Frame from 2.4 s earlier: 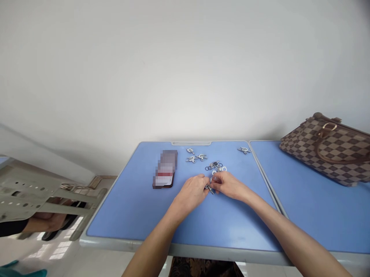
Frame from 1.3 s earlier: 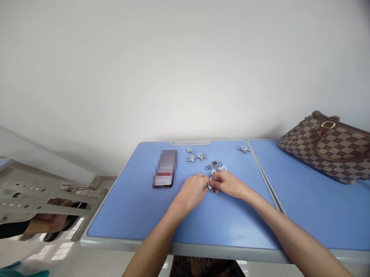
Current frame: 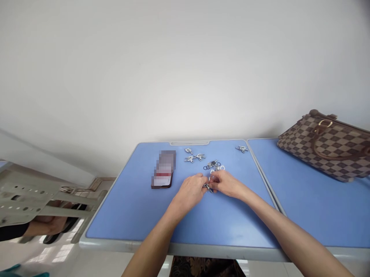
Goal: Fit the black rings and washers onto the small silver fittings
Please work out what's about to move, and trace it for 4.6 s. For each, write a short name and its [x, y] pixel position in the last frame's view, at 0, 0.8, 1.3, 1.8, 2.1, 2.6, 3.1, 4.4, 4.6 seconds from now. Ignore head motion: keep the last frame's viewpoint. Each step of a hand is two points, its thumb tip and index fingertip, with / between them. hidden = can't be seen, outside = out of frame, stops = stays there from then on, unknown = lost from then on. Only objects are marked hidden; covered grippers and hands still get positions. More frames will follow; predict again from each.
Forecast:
right hand: [212, 186]/[212, 188] [214, 186]/[213, 190] [216, 168]/[213, 175] [211, 171]/[212, 179] [211, 173]/[211, 179] [210, 176]/[210, 182] [209, 180]/[208, 178] [211, 178]/[204, 173] [210, 178]/[205, 176]

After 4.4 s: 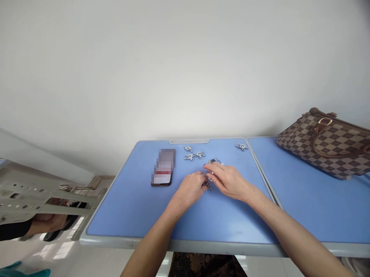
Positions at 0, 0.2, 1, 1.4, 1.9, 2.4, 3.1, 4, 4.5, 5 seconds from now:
left hand: [205, 186]/[208, 188] [205, 185]/[208, 187] [205, 186]/[206, 189] [205, 185]/[208, 187] [205, 185]/[206, 188] [206, 185]/[207, 189] [204, 186]/[206, 189] [200, 187]/[202, 185] [206, 185]/[209, 180] [206, 185]/[209, 187]
right hand: [211, 175]/[203, 170] [210, 175]/[205, 173] [212, 174]/[205, 171] [209, 176]/[203, 171] [207, 175]/[208, 176] [214, 175]/[209, 175] [209, 176]/[210, 179] [214, 187]/[216, 186] [217, 180]/[212, 181] [216, 187]/[217, 189]

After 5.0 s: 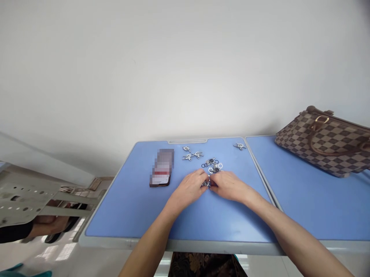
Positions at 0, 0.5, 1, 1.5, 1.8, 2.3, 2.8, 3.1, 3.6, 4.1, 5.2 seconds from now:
small silver fitting: [206, 183] [208, 174] [206, 169] [206, 166] [206, 167] [206, 168] [206, 166] [205, 168] [206, 168] [205, 180] [207, 183]
left hand: [204, 185]/[207, 187] [204, 175]/[210, 173] [207, 174]/[209, 161] [207, 171]/[210, 162] [206, 169]/[209, 163] [206, 170]/[209, 164] [207, 173]/[207, 159] [205, 171]/[210, 166] [205, 171]/[210, 166] [203, 183]/[208, 182] [205, 186]/[211, 189]
right hand: [214, 186]/[215, 189] [209, 176]/[212, 179] [209, 171]/[207, 171] [211, 170]/[205, 165] [211, 171]/[204, 166] [211, 170]/[202, 167] [208, 166]/[208, 167] [207, 166]/[208, 171] [209, 167]/[206, 167] [213, 182]/[213, 187] [215, 185]/[215, 189]

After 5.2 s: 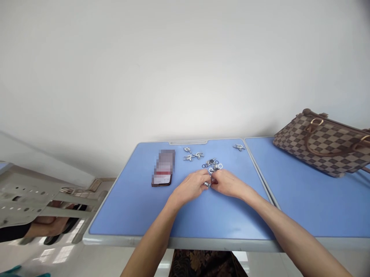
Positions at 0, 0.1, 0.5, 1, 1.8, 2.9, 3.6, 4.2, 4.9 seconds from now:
small silver fitting: [208, 182] [207, 182] [207, 181] [206, 170] [207, 169] [207, 167] [207, 172] [205, 167] [205, 168]
left hand: [205, 186]/[211, 188] [205, 186]/[210, 188] [205, 185]/[210, 185] [205, 174]/[209, 169] [205, 168]/[209, 165] [208, 170]/[213, 165] [207, 170]/[210, 172] [209, 171]/[208, 164] [208, 171]/[211, 166]
right hand: [215, 184]/[215, 188] [215, 185]/[215, 188] [215, 183]/[215, 186] [212, 172]/[212, 175] [212, 166]/[210, 167] [212, 166]/[210, 167] [211, 167]/[212, 171] stops

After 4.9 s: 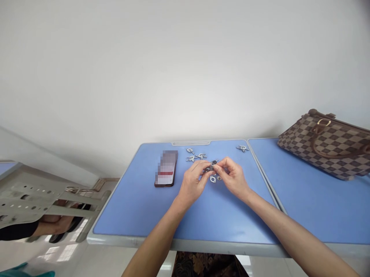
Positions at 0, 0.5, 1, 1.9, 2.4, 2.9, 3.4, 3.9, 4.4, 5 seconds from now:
small silver fitting: [208, 169] [207, 166] [207, 166] [211, 178] [211, 184] [212, 187] [211, 187] [210, 183] stops
left hand: [211, 172]/[214, 167] [211, 170]/[213, 162] [210, 169]/[209, 162] [215, 182]/[215, 176] [213, 189]/[215, 184] [212, 190]/[214, 186] [212, 192]/[215, 188] [209, 187]/[212, 185] [209, 186]/[211, 182] [209, 185]/[214, 182]
right hand: [215, 166]/[217, 170] [215, 164]/[217, 168] [213, 165]/[216, 171] [228, 151]/[223, 160] [219, 158]/[217, 169] [212, 170]/[213, 179] [211, 174]/[211, 181] [212, 173]/[211, 179] [212, 174]/[210, 180] [210, 175]/[206, 176]

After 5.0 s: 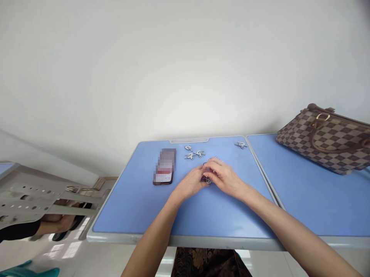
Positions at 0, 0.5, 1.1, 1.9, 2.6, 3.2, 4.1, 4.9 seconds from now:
right hand: [207, 172]/[203, 173] [205, 175]/[198, 169] [207, 173]/[198, 170] [207, 173]/[197, 167] [209, 172]/[197, 166] [208, 174]/[199, 167] [209, 174]/[200, 165] [218, 167]/[211, 166]

